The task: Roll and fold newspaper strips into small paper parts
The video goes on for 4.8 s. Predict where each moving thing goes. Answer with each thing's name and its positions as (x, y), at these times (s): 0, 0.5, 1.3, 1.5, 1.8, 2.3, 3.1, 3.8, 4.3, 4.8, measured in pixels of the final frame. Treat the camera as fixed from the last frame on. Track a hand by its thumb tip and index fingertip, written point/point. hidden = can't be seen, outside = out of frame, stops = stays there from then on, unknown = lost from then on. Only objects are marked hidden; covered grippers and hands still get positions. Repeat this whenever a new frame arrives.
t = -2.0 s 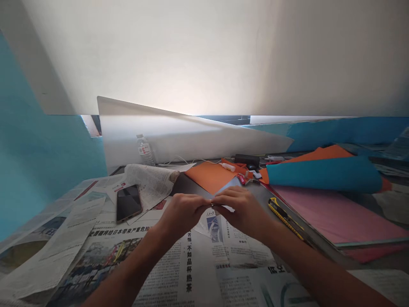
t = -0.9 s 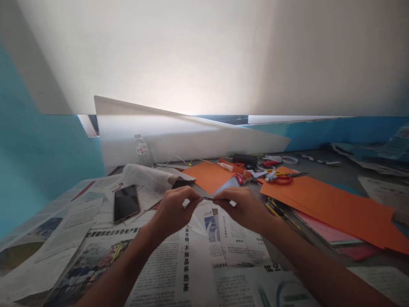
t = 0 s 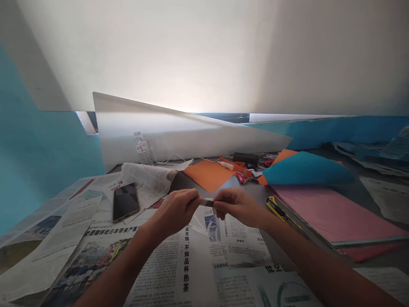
folded newspaper strip: (208, 203) (214, 194) (205, 203) (205, 204) (206, 204) (204, 203) (205, 200) (202, 203) (199, 190) (200, 189)
left hand: (200, 198)/(196, 207) (206, 201)/(209, 196) (210, 194)/(208, 187) (206, 192)/(206, 187) (210, 197)/(203, 200) (204, 189)/(203, 189) (214, 201)/(209, 204) (203, 192)/(198, 186) (206, 190)/(202, 190) (209, 193)/(207, 197)
right hand: (213, 204)/(215, 212) (214, 207)/(210, 195) (211, 212)/(204, 217) (213, 212)/(206, 215) (213, 214)/(206, 216) (212, 211)/(205, 211) (215, 210)/(210, 211) (209, 222)/(205, 225) (207, 203)/(211, 213) (209, 199)/(212, 205)

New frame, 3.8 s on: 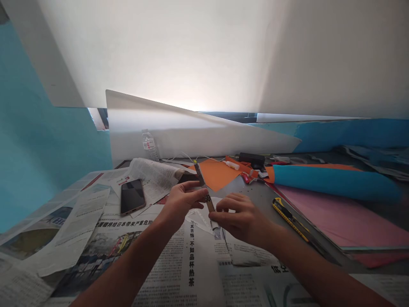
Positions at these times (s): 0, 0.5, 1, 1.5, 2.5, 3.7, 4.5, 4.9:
folded newspaper strip: (208, 200) (207, 187) (207, 186) (207, 187) (205, 185) (207, 185) stops
left hand: (210, 190)/(204, 184) (213, 187)/(208, 187) (216, 190)/(214, 194) (214, 189)/(210, 191) (212, 191)/(210, 186) (217, 191)/(214, 189) (222, 194)/(219, 186) (221, 195)/(219, 189)
right hand: (216, 218)/(211, 221) (214, 200)/(218, 210) (216, 196)/(219, 203) (216, 199)/(218, 205) (217, 212)/(211, 210) (220, 196)/(224, 208) stops

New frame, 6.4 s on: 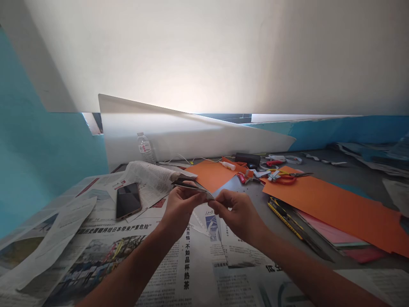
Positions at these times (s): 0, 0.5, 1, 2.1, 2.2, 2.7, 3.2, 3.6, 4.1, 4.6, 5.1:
folded newspaper strip: (200, 190) (203, 183) (215, 199) (209, 213) (210, 213) (212, 209) (210, 207) (208, 204) (209, 197) (206, 190) (207, 196)
left hand: (210, 194)/(199, 187) (212, 192)/(212, 197) (218, 213)/(221, 212) (214, 220)/(215, 225) (215, 219)/(214, 225) (216, 211)/(215, 221) (210, 211)/(207, 220) (208, 208)/(204, 217) (212, 196)/(213, 199) (211, 193)/(215, 189) (210, 200)/(215, 194)
right hand: (210, 202)/(215, 212) (206, 200)/(210, 209) (215, 192)/(224, 201) (210, 201)/(214, 210) (210, 202)/(214, 209) (213, 197)/(216, 202) (211, 200)/(220, 214) (211, 199)/(214, 209) (213, 200)/(220, 211) (216, 201)/(206, 197) (213, 197)/(211, 188)

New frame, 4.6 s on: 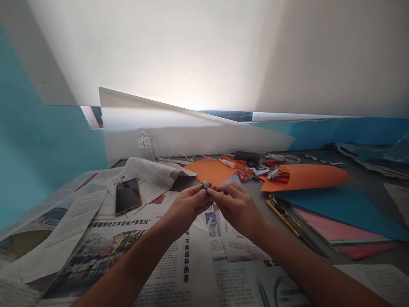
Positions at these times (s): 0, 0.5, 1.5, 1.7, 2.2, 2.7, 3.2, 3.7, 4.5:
folded newspaper strip: (206, 186) (208, 193) (210, 195) (210, 195) (212, 188) (210, 189) (216, 182) (215, 190) (213, 194)
left hand: (212, 189)/(216, 186) (210, 196)/(216, 191) (210, 192)/(202, 191) (212, 193)/(200, 192) (211, 194)/(212, 188) (211, 191)/(210, 184) (211, 195)/(206, 190) (210, 194)/(211, 194) (213, 196)/(215, 198)
right hand: (216, 198)/(206, 193) (214, 193)/(212, 184) (214, 193)/(213, 193) (212, 195)/(212, 194) (217, 188)/(217, 193) (212, 195)/(213, 194) (221, 182)/(221, 187) (216, 194)/(213, 187) (216, 187)/(216, 189)

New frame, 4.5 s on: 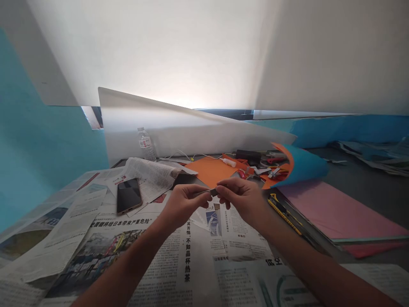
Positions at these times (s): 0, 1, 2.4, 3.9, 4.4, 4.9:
folded newspaper strip: (213, 193) (209, 196) (204, 222) (209, 204) (207, 201) (215, 197)
left hand: (214, 195)/(215, 197) (210, 194)/(209, 200) (198, 211)/(197, 215) (213, 203)/(212, 209) (215, 204)/(213, 206) (213, 198)/(212, 199)
right hand: (216, 186)/(217, 188) (212, 202)/(215, 199) (209, 233)/(206, 239) (212, 204)/(223, 213) (213, 205)/(223, 211) (213, 202)/(221, 201)

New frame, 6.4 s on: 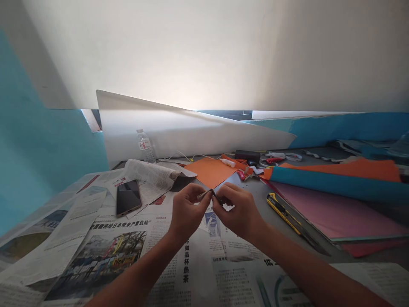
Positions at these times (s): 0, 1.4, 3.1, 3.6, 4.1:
folded newspaper strip: (212, 193) (209, 191) (202, 187) (194, 181) (191, 181)
left hand: (212, 192)/(207, 196) (203, 190)/(201, 185) (203, 186)/(208, 193) (198, 181)/(197, 188) (196, 182)/(197, 187)
right hand: (216, 197)/(224, 208) (211, 196)/(207, 190) (241, 171)/(249, 175) (245, 173)/(246, 170) (240, 171)/(241, 169)

